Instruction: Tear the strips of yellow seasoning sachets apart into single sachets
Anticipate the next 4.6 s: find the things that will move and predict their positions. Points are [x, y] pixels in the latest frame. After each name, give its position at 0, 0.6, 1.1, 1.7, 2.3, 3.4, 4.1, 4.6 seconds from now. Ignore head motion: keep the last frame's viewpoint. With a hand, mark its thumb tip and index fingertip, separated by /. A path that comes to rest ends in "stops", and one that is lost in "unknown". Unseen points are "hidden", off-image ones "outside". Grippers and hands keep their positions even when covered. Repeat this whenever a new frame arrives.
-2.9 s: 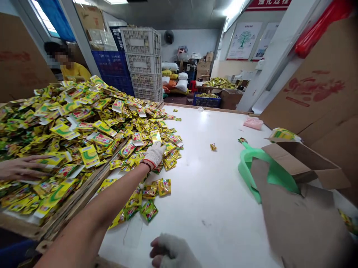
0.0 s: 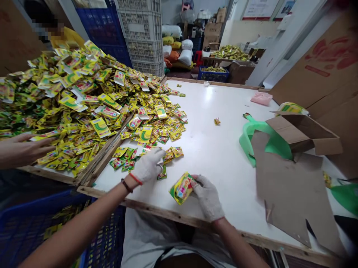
yellow-green printed pouch: [182, 188] [185, 180] [186, 199] [186, 200] [185, 200] [187, 195] [185, 200] [185, 203]
left hand: [162, 164]/[168, 157] [179, 182]/[185, 167] [185, 191]/[181, 182] [186, 184]/[185, 188] [179, 189]/[181, 187] [185, 187]/[181, 180] [185, 183]/[183, 189] [183, 198]/[185, 203]
right hand: [189, 183]/[183, 180] [189, 183]/[188, 175] [194, 192]/[192, 183] [191, 185]/[186, 185] [193, 189]/[187, 185] [192, 191]/[194, 179] [193, 185]/[187, 187] [196, 202]/[188, 194]

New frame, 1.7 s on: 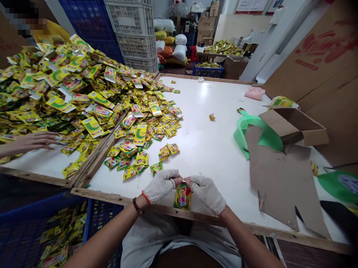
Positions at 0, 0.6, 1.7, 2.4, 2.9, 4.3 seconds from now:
left hand: [182, 180]/[181, 184] [176, 185]/[177, 183] [182, 183]/[177, 176] [181, 179]/[180, 185] [179, 194]/[182, 198] [181, 183]/[183, 184]
right hand: [188, 181]/[182, 181] [189, 185]/[183, 181] [189, 187]/[191, 175] [189, 180]/[184, 183] [193, 197]/[185, 190] [191, 185]/[189, 183]

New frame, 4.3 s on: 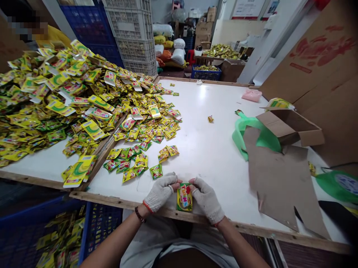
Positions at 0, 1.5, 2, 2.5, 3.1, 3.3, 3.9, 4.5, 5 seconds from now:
yellow-green printed pouch: [154, 112] [154, 112] [172, 109] [175, 116] [173, 119] [179, 129] [184, 191] stops
yellow-green printed pouch: hidden hidden hidden hidden hidden hidden [168, 184] [161, 194] [161, 194]
yellow pouch with green swirl: hidden hidden hidden hidden [104, 142] [109, 152] stops
bunch of small sachets: hidden hidden hidden hidden hidden hidden [180, 161] [195, 166] [190, 166]
left hand: [181, 185]/[183, 186] [157, 123]/[155, 121] [159, 109]/[156, 108] unknown
right hand: [190, 186]/[188, 185] [145, 206]/[140, 201] [175, 117]/[177, 110] [181, 119]/[180, 117] [182, 124]/[181, 124] [187, 133]/[187, 133] [185, 160]/[183, 162] [196, 164]/[195, 160] [192, 165]/[194, 165]

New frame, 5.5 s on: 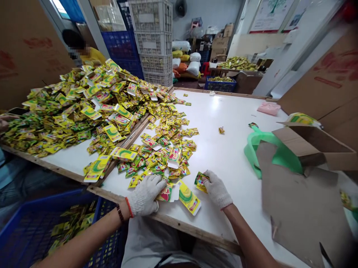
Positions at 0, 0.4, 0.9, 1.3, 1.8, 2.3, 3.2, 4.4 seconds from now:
yellow-green printed pouch: [167, 194] [178, 192] [181, 191] [180, 195] [182, 197] [184, 201] [186, 199] [224, 184]
bunch of small sachets: [201, 182] [194, 195] [200, 185] [197, 199] [196, 199] [195, 203] hidden hidden
left hand: [154, 201]/[166, 186] [175, 199]/[178, 185] [177, 199]/[179, 187] [178, 202]/[181, 190] [177, 204]/[184, 188] [180, 208]/[188, 192] [178, 204]/[188, 187] [162, 182]/[160, 180]
right hand: [204, 178]/[202, 177] [193, 187]/[190, 190] [201, 179]/[199, 182] [193, 188]/[193, 194] [193, 189]/[191, 189] [195, 192]/[192, 195] [195, 197]/[195, 198] [183, 171]/[183, 171]

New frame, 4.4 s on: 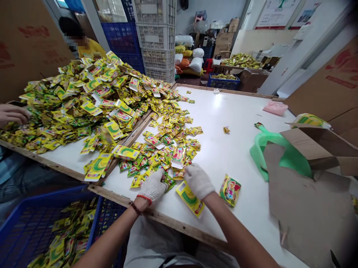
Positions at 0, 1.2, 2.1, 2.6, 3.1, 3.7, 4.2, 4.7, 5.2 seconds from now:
yellow-green printed pouch: [178, 156] [178, 151] [192, 181] [193, 189] [201, 193] [232, 190] stops
bunch of small sachets: [180, 175] [198, 175] [204, 180] hidden hidden hidden hidden hidden hidden
left hand: [166, 183]/[164, 181] [180, 158]/[185, 156] [190, 189]/[190, 174] [185, 194]/[189, 182] [198, 186]/[197, 181] [180, 163]/[178, 164] [174, 164]/[170, 162] [186, 168]/[187, 167] [154, 143]/[159, 139]
right hand: [189, 172]/[188, 172] [199, 169]/[197, 172] [205, 175]/[202, 174] [205, 187]/[202, 188] [209, 188]/[208, 194] [195, 178]/[196, 173] [190, 163]/[192, 162] [190, 171]/[189, 166] [193, 165]/[193, 166]

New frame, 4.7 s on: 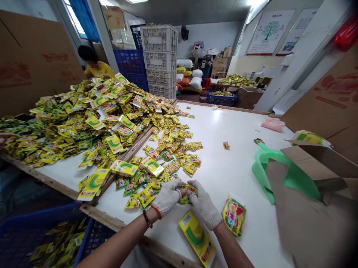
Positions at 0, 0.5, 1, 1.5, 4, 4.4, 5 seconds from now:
yellow-green printed pouch: [152, 153] [158, 155] [175, 184] [183, 200] hidden [185, 234] [179, 241]
bunch of small sachets: [188, 193] [193, 188] [198, 184] [197, 201] hidden hidden hidden
left hand: [185, 188]/[186, 186] [153, 158]/[159, 154] [173, 191]/[177, 176] [179, 209]/[183, 192] unknown
right hand: [189, 191]/[188, 185] [192, 183]/[192, 185] [198, 178]/[197, 179] [196, 196]/[193, 197] unknown

